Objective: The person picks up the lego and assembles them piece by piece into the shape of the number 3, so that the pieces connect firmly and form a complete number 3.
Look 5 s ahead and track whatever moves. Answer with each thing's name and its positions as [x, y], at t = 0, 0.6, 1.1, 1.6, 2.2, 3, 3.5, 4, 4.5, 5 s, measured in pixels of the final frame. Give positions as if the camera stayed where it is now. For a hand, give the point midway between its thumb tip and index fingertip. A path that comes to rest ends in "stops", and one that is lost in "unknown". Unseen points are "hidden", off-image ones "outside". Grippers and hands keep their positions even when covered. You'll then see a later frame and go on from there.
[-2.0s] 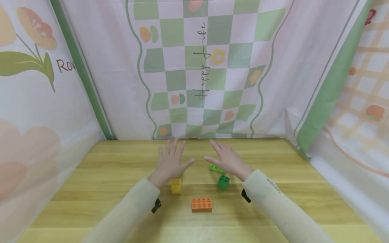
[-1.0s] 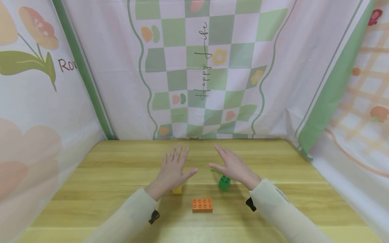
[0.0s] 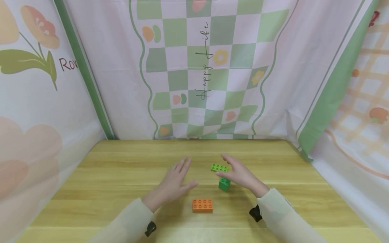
dark green square brick: [224, 184] [224, 184] [224, 184] [224, 184] [224, 184] [225, 183] [225, 183] [223, 183] [220, 183] [216, 186]
left hand: [202, 169] [203, 178] [204, 185] [206, 191] [205, 198] [205, 206] stops
right hand: [227, 163] [230, 169] [231, 173] [232, 177] [232, 179] [233, 183] [234, 182] [233, 180] [229, 181] [225, 184]

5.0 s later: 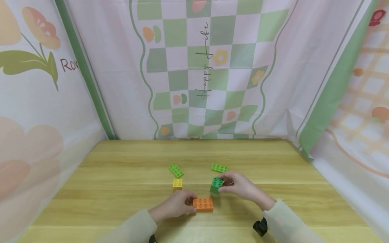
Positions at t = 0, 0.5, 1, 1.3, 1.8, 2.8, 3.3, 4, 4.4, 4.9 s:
dark green square brick: [216, 186] [213, 190] [210, 195] [210, 197] stops
right hand: [225, 184] [221, 189] [218, 193] [217, 195] [216, 197] unknown

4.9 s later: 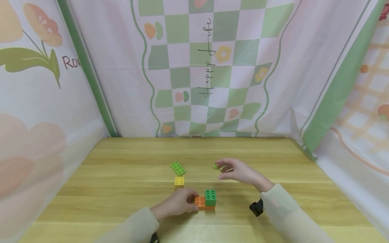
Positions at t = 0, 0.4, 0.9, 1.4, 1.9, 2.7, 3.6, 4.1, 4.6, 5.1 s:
right hand: [225, 170] [227, 167] [229, 163] [231, 161] [233, 161] [234, 163] [234, 166] [234, 168] [234, 168] [236, 165]

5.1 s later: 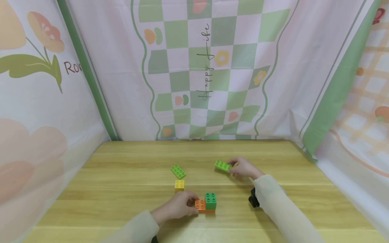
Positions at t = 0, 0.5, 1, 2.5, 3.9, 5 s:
light green flat lego plate: [223, 166] [224, 163] [224, 162] [223, 164] [212, 175] [206, 189]
right hand: [236, 167] [237, 165] [237, 164] [235, 165] [226, 177] [219, 190]

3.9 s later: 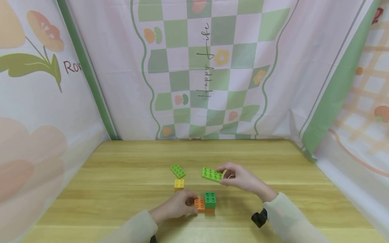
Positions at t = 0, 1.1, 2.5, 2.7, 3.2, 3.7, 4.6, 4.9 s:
light green flat lego plate: [212, 175] [206, 188] [206, 195] stops
right hand: [226, 177] [219, 189] [218, 195] stops

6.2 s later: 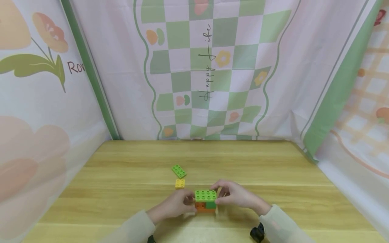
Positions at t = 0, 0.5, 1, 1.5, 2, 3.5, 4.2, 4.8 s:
left hand: [205, 205] [202, 199] [199, 193] [197, 188] [193, 183] [188, 184] [188, 184] [189, 180]

